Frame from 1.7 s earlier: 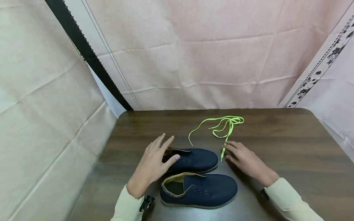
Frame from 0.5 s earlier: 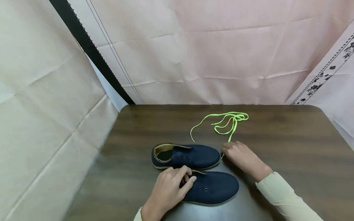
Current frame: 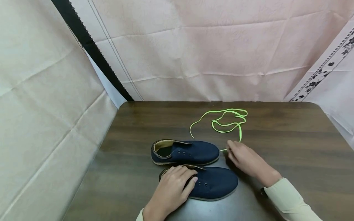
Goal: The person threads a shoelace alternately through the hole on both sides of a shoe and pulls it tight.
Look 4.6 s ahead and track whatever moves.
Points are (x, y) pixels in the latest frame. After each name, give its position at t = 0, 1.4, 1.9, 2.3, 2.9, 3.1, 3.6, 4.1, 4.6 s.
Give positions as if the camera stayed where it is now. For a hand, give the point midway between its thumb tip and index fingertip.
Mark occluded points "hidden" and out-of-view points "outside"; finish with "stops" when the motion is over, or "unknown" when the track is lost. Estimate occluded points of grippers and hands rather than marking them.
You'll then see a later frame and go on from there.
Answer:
neon green shoelace: (240, 129) (236, 161) (233, 166) (230, 165) stops
left hand: (197, 177) (202, 181) (203, 181) (202, 182) (203, 183) (203, 183) (204, 186) stops
right hand: (227, 151) (224, 183) (222, 191) (209, 199) (208, 200) (209, 201) (205, 200) (209, 200) (206, 199)

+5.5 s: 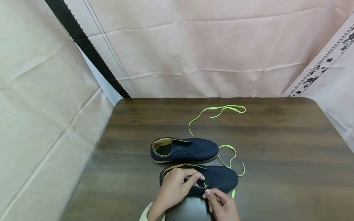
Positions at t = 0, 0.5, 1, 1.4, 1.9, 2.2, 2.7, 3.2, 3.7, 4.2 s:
neon green shoelace: (231, 164) (230, 165) (231, 165) (208, 192) (210, 194) (210, 195) (209, 195) (209, 192) (206, 177) (205, 171)
navy blue shoe: (206, 180) (206, 182) (210, 185) (201, 191) stops
left hand: (202, 178) (205, 185) (205, 180) (204, 173) (201, 166) (199, 162) (196, 152) (194, 140) (194, 128) (192, 119)
right hand: (204, 193) (203, 192) (203, 194) (204, 200) (209, 209) (209, 212) outside outside (208, 217) (209, 216)

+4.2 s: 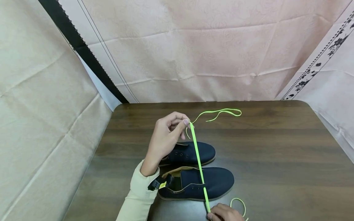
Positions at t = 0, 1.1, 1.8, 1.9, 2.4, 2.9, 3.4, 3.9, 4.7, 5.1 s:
neon green shoelace: (201, 172) (201, 174) (201, 176) (201, 177) (202, 177) (204, 181) (207, 202) (208, 191) (210, 196) (212, 197)
left hand: (188, 122) (183, 112) (193, 139) (196, 145) (198, 151) (206, 160) (215, 188) (214, 212) (201, 168) (201, 164)
right hand: (206, 217) (206, 216) (213, 181) (212, 171) (201, 159) (207, 172) (218, 178) (213, 169) (204, 177) (203, 177)

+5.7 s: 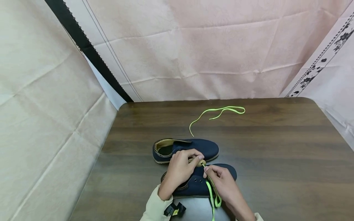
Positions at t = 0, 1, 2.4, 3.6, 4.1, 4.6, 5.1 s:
neon green shoelace: (212, 195) (211, 194) (209, 189) (209, 188) (203, 161) (201, 159) (202, 158)
left hand: (203, 157) (201, 158) (199, 157) (197, 143) (195, 138) (192, 130) (193, 121)

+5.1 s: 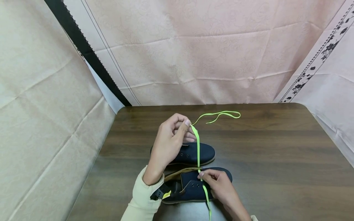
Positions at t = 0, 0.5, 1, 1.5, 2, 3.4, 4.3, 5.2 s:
neon green shoelace: (199, 160) (199, 160) (198, 163) (198, 163) (198, 167) (201, 176) (205, 178) (209, 177)
left hand: (189, 123) (190, 113) (195, 123) (189, 114) (196, 132) (192, 180) (199, 186) (198, 182)
right hand: (198, 176) (198, 176) (199, 175) (199, 176) (204, 175) (203, 168) (204, 173) (206, 188)

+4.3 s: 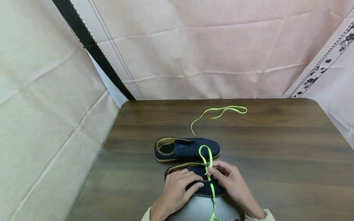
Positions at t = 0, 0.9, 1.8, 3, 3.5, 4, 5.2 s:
left hand: (202, 183) (202, 179) (201, 180) (185, 164) (175, 158) (177, 161) (178, 159)
right hand: (208, 170) (210, 186) (205, 189) (209, 188) (207, 184) (208, 173) (207, 163)

